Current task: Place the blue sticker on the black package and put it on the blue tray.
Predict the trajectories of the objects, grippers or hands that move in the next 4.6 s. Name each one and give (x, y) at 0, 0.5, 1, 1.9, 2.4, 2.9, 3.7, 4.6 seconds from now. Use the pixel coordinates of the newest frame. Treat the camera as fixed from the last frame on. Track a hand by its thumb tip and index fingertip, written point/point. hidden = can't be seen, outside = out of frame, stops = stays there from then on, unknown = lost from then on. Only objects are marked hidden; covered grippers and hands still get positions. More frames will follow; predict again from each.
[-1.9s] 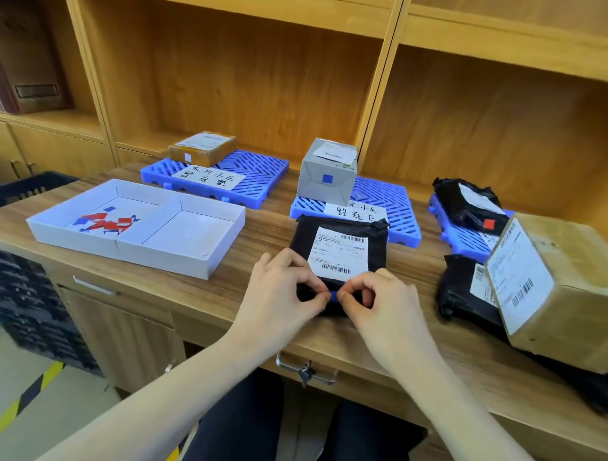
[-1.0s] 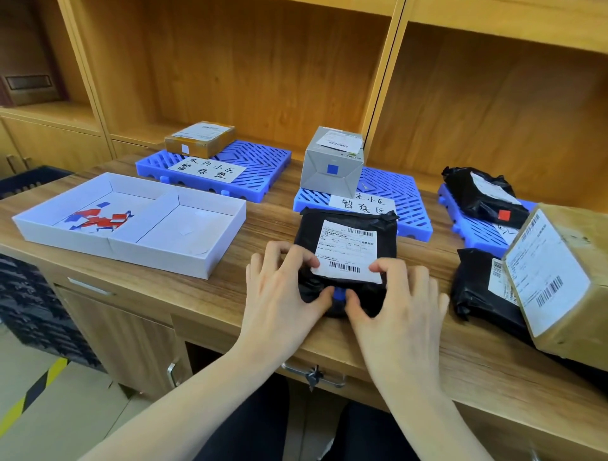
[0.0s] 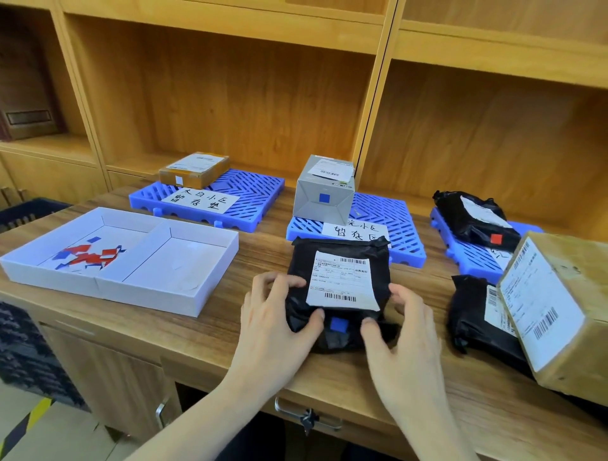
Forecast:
small black package with shipping label: (340, 290) (344, 290) (368, 295) (405, 208) (393, 205) (391, 198) (394, 203) (394, 203)
blue square sticker: (339, 325) (350, 320) (371, 327) (407, 229) (397, 224) stops
left hand: (317, 310)/(307, 281) (303, 287)/(302, 272) (323, 300)/(333, 276) (382, 205)/(371, 191) (380, 204)/(369, 191) (376, 204)/(371, 193) (374, 218)/(384, 196) (402, 206)/(401, 174)
right hand: (367, 317)/(386, 284) (387, 287)/(383, 280) (410, 308)/(401, 287) (447, 211)/(434, 206) (426, 207)/(412, 209) (423, 199)/(409, 204) (431, 207)/(428, 206) (438, 179)/(439, 174)

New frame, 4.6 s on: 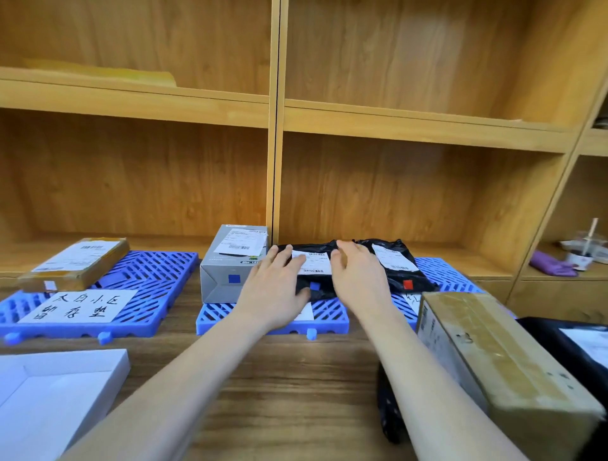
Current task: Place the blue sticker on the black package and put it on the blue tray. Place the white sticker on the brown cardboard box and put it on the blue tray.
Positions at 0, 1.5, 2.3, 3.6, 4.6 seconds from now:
taped brown cardboard box: (494, 371) (459, 351) (328, 329) (237, 371) (237, 371)
left hand: (309, 284)/(304, 249) (437, 440)/(422, 384) (278, 360)/(286, 333) (142, 373)/(143, 332) outside
right hand: (338, 251)/(340, 242) (471, 358)/(475, 309) (357, 320)/(354, 310) (258, 333)/(267, 307) outside/(16, 309)

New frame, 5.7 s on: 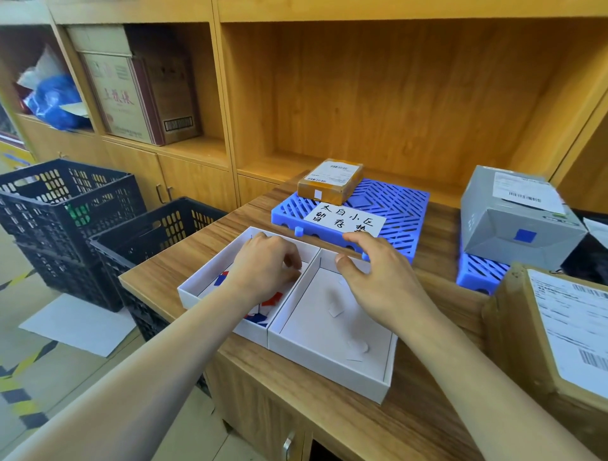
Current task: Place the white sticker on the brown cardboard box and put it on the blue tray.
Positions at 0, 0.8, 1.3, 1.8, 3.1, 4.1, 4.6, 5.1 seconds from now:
white square sticker: hidden (329, 256) (345, 263) (346, 274) (352, 272) (346, 269) (345, 277) (359, 267)
left hand: (298, 264)/(301, 263) (322, 249)/(325, 249) (325, 259)/(341, 262) (343, 273)/(341, 271) (343, 274)/(350, 276) (336, 269)/(344, 271) (334, 276)/(343, 279) (348, 287)/(348, 275)
right hand: (339, 249)/(343, 228) (352, 265)/(353, 258) (360, 270)/(355, 268) (352, 274)/(356, 263) (356, 269)/(355, 265) (354, 270)/(353, 270) (350, 273)/(350, 278) (366, 267)/(365, 272)

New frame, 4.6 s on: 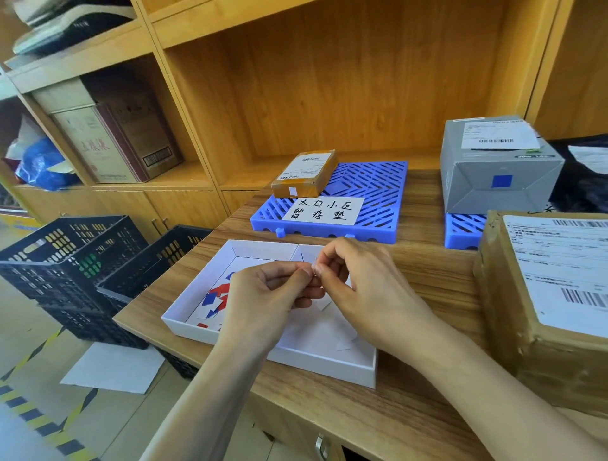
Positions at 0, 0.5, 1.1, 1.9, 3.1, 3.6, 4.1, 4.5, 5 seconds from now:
taped brown cardboard box: (549, 302) (549, 302) (549, 302) (549, 302) (549, 302) (549, 302) (581, 296) (584, 296) (587, 300)
white square sticker: (313, 269) (327, 255) (313, 263) (298, 279) outside outside outside outside outside
left hand: (305, 271)/(314, 272) (320, 278)/(316, 267) (305, 264)/(312, 262) (294, 281)/(298, 279) outside outside/(586, 329) outside outside outside
right hand: (317, 264)/(318, 269) (333, 254)/(333, 259) (317, 257)/(324, 258) (302, 276)/(311, 277) outside outside outside outside outside

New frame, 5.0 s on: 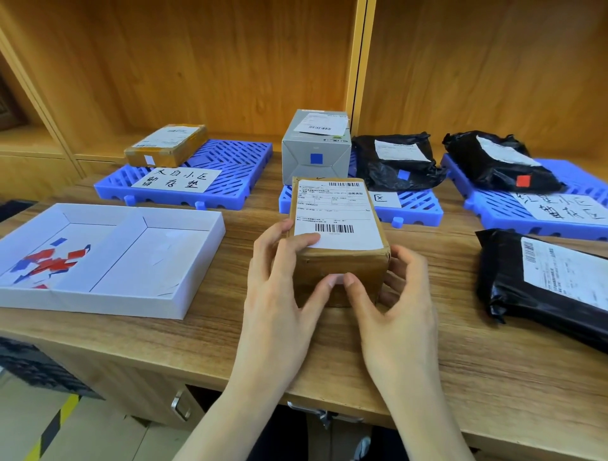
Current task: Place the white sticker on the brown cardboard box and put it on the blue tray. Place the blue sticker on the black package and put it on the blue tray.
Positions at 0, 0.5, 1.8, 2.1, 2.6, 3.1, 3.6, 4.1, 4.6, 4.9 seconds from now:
taped brown cardboard box: (337, 238) (337, 250) (214, 132) (226, 138) (224, 139) (220, 130) stops
white square sticker: (339, 278) (334, 290) (208, 150) (219, 152) (218, 153) (212, 143) stops
long flat black package with shipping label: (551, 283) (551, 283) (551, 283) (551, 283) (551, 283) (551, 283) (551, 283) (551, 283) (576, 293) (568, 290)
left hand: (335, 279)/(319, 238) (294, 243)/(283, 223) (160, 103)/(167, 106) (183, 113)/(190, 116) (187, 118)/(192, 122) (191, 93)/(195, 88) (243, 104)/(242, 103) (349, 111)/(346, 111) (517, 275)/(515, 241) (547, 338)/(546, 294)
right hand: (346, 277)/(385, 246) (376, 254)/(376, 240) (227, 102)/(228, 104) (238, 111)/(240, 115) (235, 118)/(239, 123) (223, 103)/(235, 97) (284, 102)/(305, 89) (477, 126)/(495, 111) outside outside

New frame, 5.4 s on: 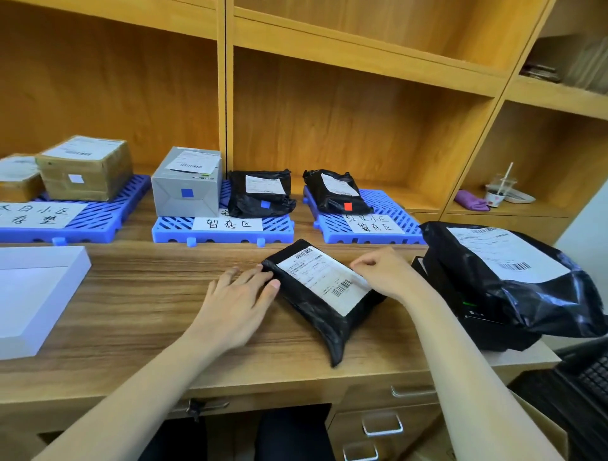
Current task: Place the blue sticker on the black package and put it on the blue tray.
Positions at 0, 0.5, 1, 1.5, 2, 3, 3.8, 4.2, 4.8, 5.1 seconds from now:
long flat black package with shipping label: (321, 290) (271, 292) (247, 289) (231, 289) (202, 282) stops
left hand: (275, 282)/(273, 269) (235, 290)/(236, 261) (207, 292)/(211, 264) (186, 287)/(194, 259) (101, 268)/(109, 245) outside outside outside outside outside
right hand: (358, 268)/(354, 277) (292, 286)/(293, 269) (270, 283)/(267, 265) (250, 276)/(254, 261) (169, 244)/(178, 226) outside outside outside outside outside

